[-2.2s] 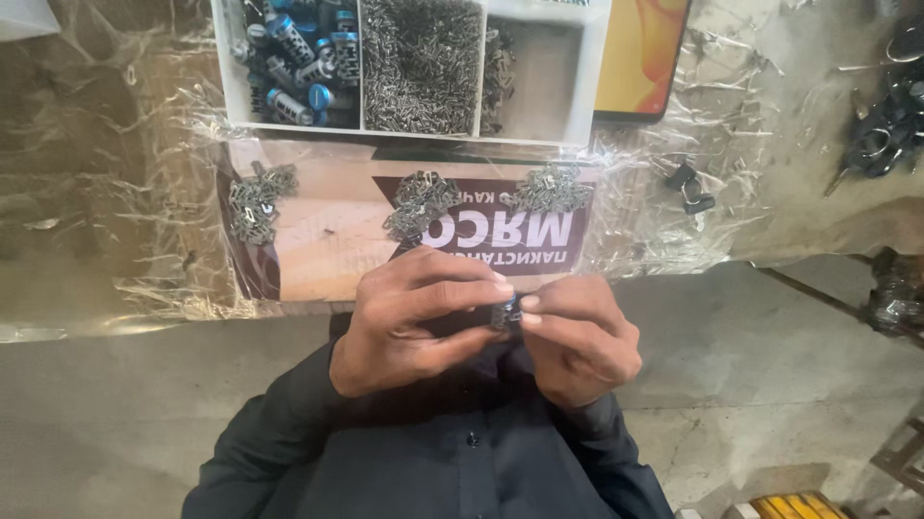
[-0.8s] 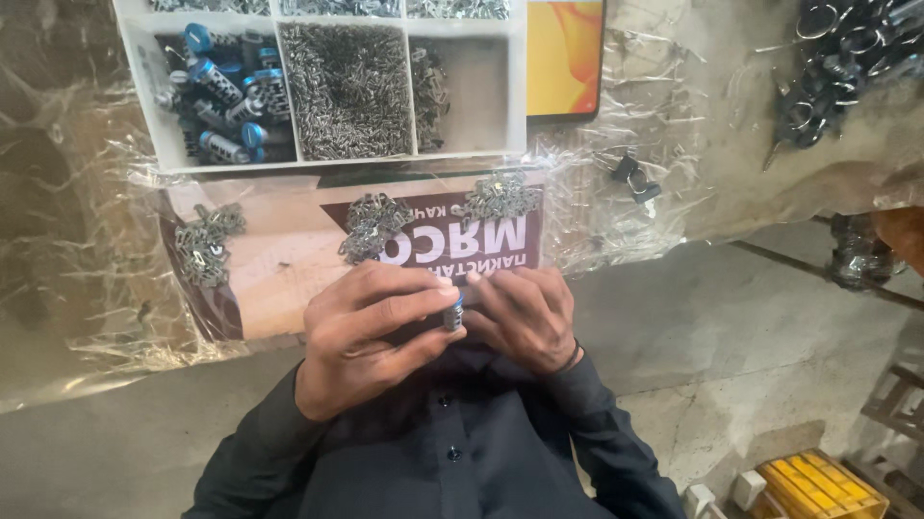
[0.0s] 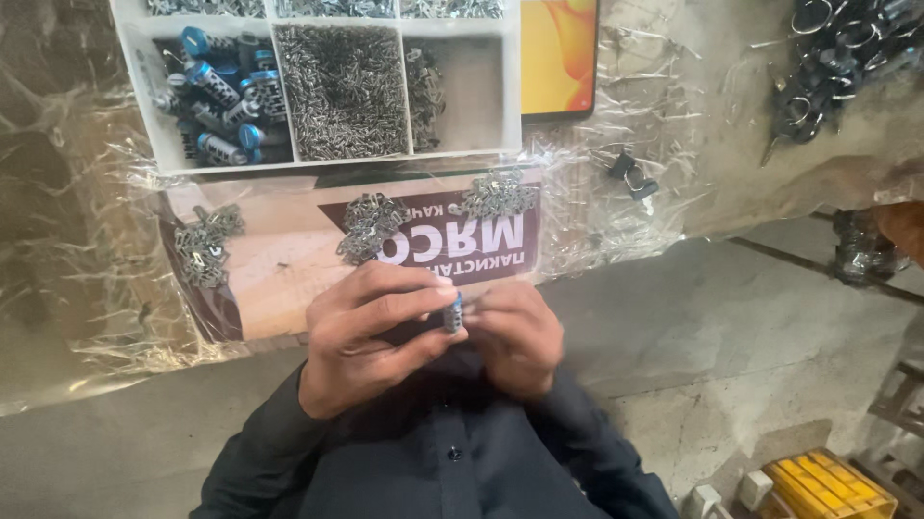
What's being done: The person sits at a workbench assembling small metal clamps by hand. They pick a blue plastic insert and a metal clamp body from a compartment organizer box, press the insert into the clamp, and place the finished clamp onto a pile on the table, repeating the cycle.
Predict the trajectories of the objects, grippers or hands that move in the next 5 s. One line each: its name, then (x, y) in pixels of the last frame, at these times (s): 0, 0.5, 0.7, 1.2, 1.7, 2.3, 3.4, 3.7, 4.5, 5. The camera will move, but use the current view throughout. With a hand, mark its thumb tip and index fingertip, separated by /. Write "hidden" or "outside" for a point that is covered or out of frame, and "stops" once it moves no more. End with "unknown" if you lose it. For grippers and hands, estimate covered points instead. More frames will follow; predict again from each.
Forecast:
blue-capped metal lock cylinder: (453, 313) (438, 330) (447, 329) (460, 329) (465, 324) (425, 303) (438, 334) (441, 341) (372, 308) (402, 314)
left hand: (451, 334)/(445, 292) (439, 351)/(427, 306) (443, 350)/(436, 307) (455, 344)/(454, 304) (461, 343)/(456, 301) (430, 322)/(413, 280) (460, 343)/(457, 309) (439, 357)/(430, 321) (377, 324)/(352, 286) (409, 332)/(388, 294)
right hand: (478, 321)/(478, 314) (495, 325)/(501, 321) (481, 333)/(487, 328) (497, 326)/(507, 322) (489, 306)/(498, 298) (473, 303)/(487, 267) (488, 329)/(480, 322) (462, 317)/(457, 292) (406, 321)/(425, 260) (428, 314)/(433, 276)

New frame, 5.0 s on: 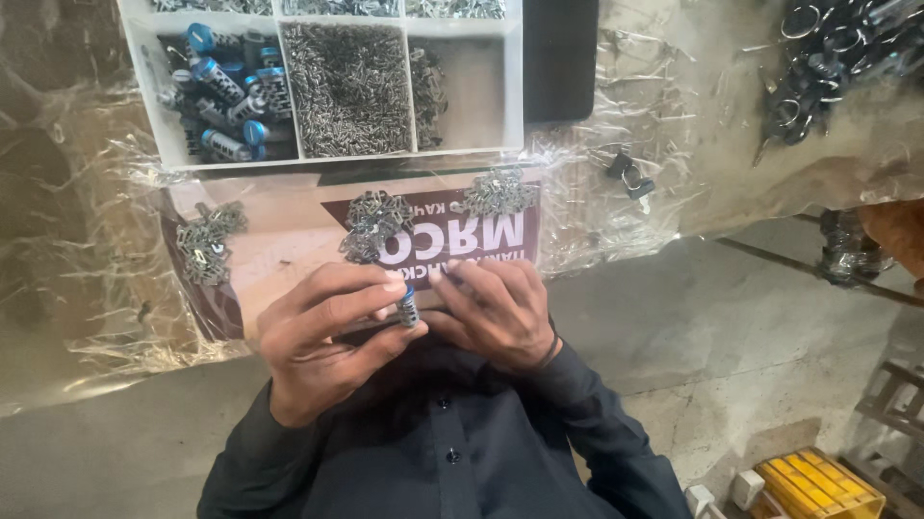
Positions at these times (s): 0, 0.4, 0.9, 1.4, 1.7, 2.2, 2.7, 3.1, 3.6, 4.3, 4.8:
blue-capped metal lock cylinder: (409, 306) (368, 306) (390, 309) (379, 311) (412, 323) (423, 328) (426, 343) (179, 347) (191, 351) (325, 345) (358, 344)
left hand: (415, 324)/(395, 285) (373, 321)/(348, 282) (395, 329)/(375, 288) (388, 330)/(361, 291) (416, 342)/(398, 302) (422, 342)/(409, 304) (424, 358)/(413, 319) (221, 357)/(136, 337) (222, 362)/(152, 341) (338, 372)/(300, 325) (369, 364)/(339, 324)
right hand: (431, 309)/(437, 270) (384, 308)/(410, 238) (410, 314)/(420, 258) (431, 318)/(425, 294) (451, 318)/(456, 313) (441, 323)/(443, 319) (446, 338)/(438, 312) (311, 341)/(297, 314) (252, 322)/(234, 236) (363, 377)/(363, 367) (396, 353)/(400, 347)

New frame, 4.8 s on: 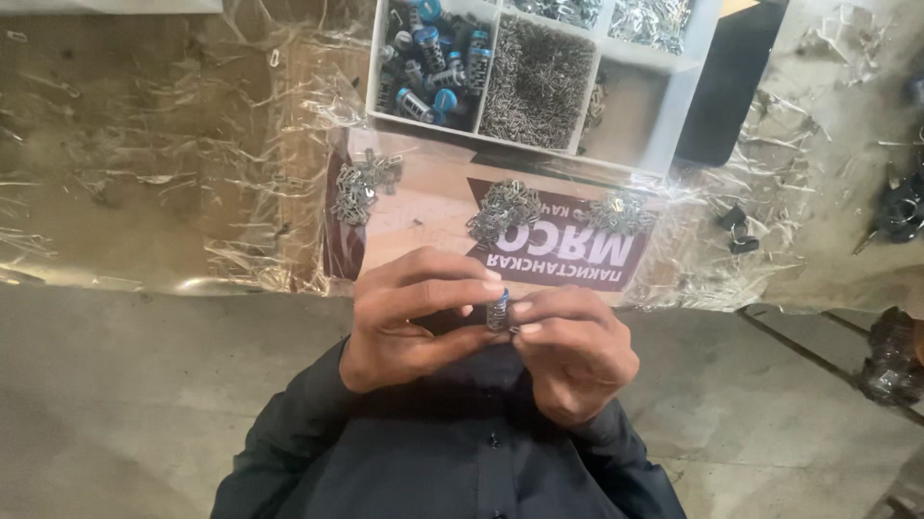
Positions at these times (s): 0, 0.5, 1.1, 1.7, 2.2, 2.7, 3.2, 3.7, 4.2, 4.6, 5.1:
blue-capped metal lock cylinder: (497, 311) (505, 319) (448, 284) (521, 320) (538, 333) (573, 309) (602, 310) (577, 306) (552, 290) (653, 224) hidden
black-headed keys on a ring: (738, 231) (738, 231) (738, 231) (738, 231) (738, 231) (738, 231) (625, 307) (612, 310) (579, 292) (649, 235) hidden
left hand: (494, 333)/(494, 287) (497, 327)/(502, 293) (454, 304)/(440, 262) (513, 341)/(518, 297) (527, 349)/(537, 310) (546, 312)/(576, 296) (586, 320)/(612, 293) (560, 314)/(585, 289) (547, 305)/(559, 275) (485, 277)/(477, 259) (516, 243)/(513, 209)
right hand: (513, 331)/(529, 325) (518, 334)/(522, 310) (475, 299)/(489, 258) (546, 335)/(551, 335) (553, 338)/(562, 309) (736, 240)/(770, 226) (644, 316)/(657, 295) (620, 316)/(626, 297) (581, 300)/(587, 278) (672, 228)/(669, 208) (628, 263)/(661, 231)

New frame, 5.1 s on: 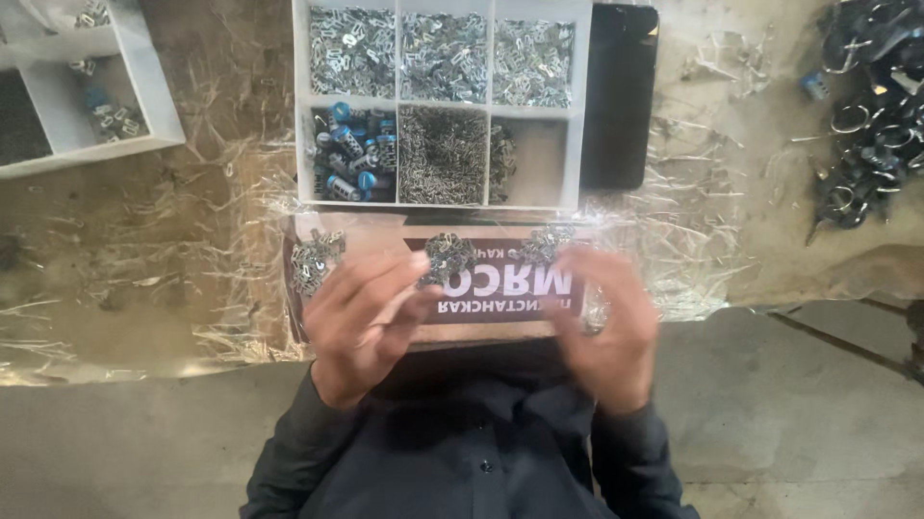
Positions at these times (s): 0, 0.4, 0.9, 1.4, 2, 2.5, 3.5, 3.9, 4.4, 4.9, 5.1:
left hand: (437, 290)/(422, 264) (473, 282)/(485, 251) (455, 289)/(464, 262) (387, 186)/(384, 139) (463, 271)/(459, 208) (405, 176)/(392, 103) (414, 187)/(409, 131) (418, 196)/(412, 148) (420, 191)/(393, 137) (423, 192)/(415, 147) (427, 207)/(419, 160)
right hand: (546, 291)/(563, 260) (544, 303)/(554, 295) (558, 303)/(568, 293) (500, 305)/(509, 293) (474, 244)/(477, 212) (427, 136)/(428, 123) (442, 175)/(438, 163) (453, 180)/(451, 175) (442, 177)/(437, 170) (452, 191)/(448, 178) (460, 191)/(459, 178)

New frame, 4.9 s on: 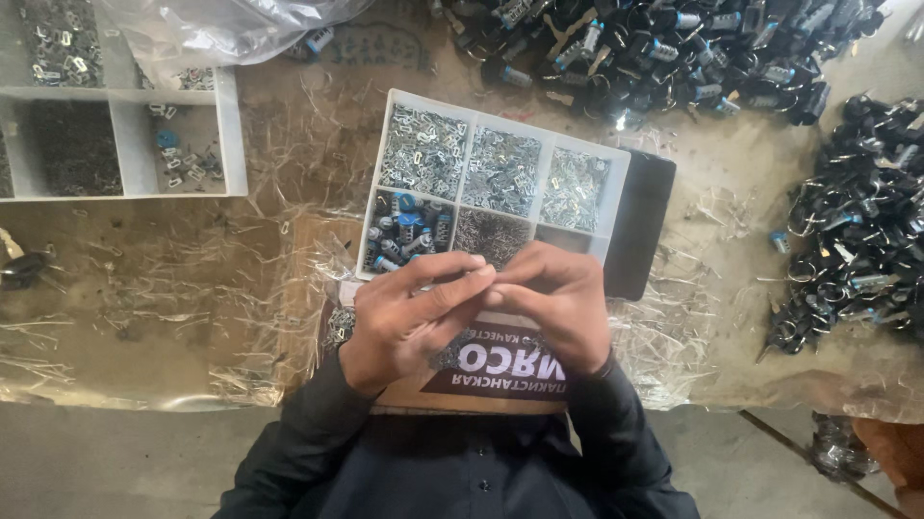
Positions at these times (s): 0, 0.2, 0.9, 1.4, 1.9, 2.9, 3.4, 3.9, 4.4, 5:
left hand: (478, 298)/(487, 269) (481, 313)/(491, 283) (478, 285)/(469, 242) (480, 290)/(472, 253) (483, 296)/(482, 263) (475, 287)/(473, 242) (478, 285)/(465, 251) (478, 288)/(465, 257) (480, 289)/(470, 258) (480, 290)/(475, 260)
right hand: (497, 293)/(496, 282) (504, 295)/(506, 284) (505, 266)/(505, 258) (495, 275)/(493, 267) (504, 278)/(503, 269) (492, 256)/(495, 236) (496, 268)/(497, 260) (489, 265)/(487, 262) (492, 271)/(487, 263) (487, 277)/(491, 268)

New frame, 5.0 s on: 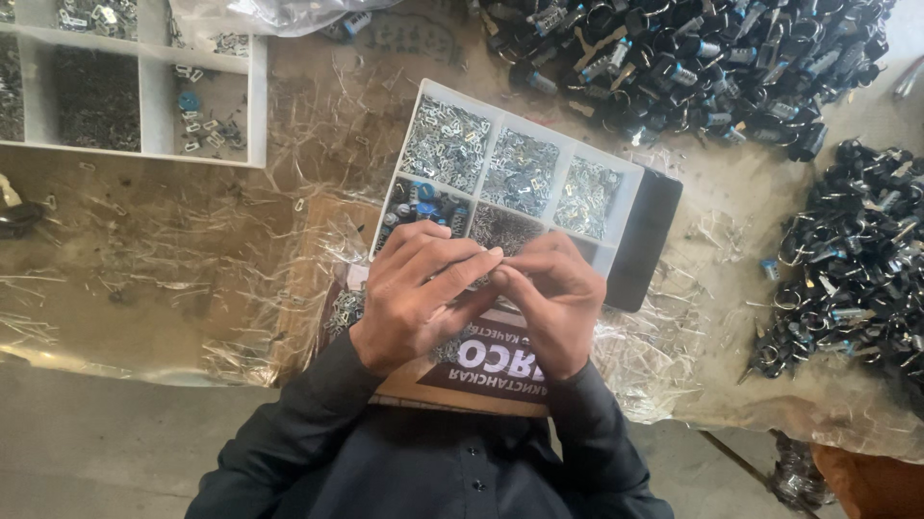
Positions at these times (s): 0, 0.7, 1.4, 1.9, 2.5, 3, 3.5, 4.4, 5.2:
blue-capped metal lock cylinder: (492, 275) (495, 270) (499, 282) (477, 290) (469, 277) (437, 288) (501, 414) (564, 454) (427, 404)
black-headed keys on a ring: hidden hidden hidden hidden (821, 336) (630, 391) (593, 406) (646, 359) (646, 359)
left hand: (496, 285)/(498, 253) (496, 282)/(488, 250) (503, 294)/(490, 262) (482, 304)/(471, 267) (475, 288)/(461, 253) (443, 315)/(423, 273) (506, 424)/(491, 399) (558, 462)/(570, 439) (436, 414)/(413, 388)
right hand: (501, 274)/(506, 265) (518, 267)/(522, 266) (535, 279)/(538, 265) (713, 324)/(745, 308) (820, 326)/(833, 323) (659, 379)/(668, 378) (609, 390)/(619, 385) (655, 447)/(655, 433) (441, 408)/(460, 364)

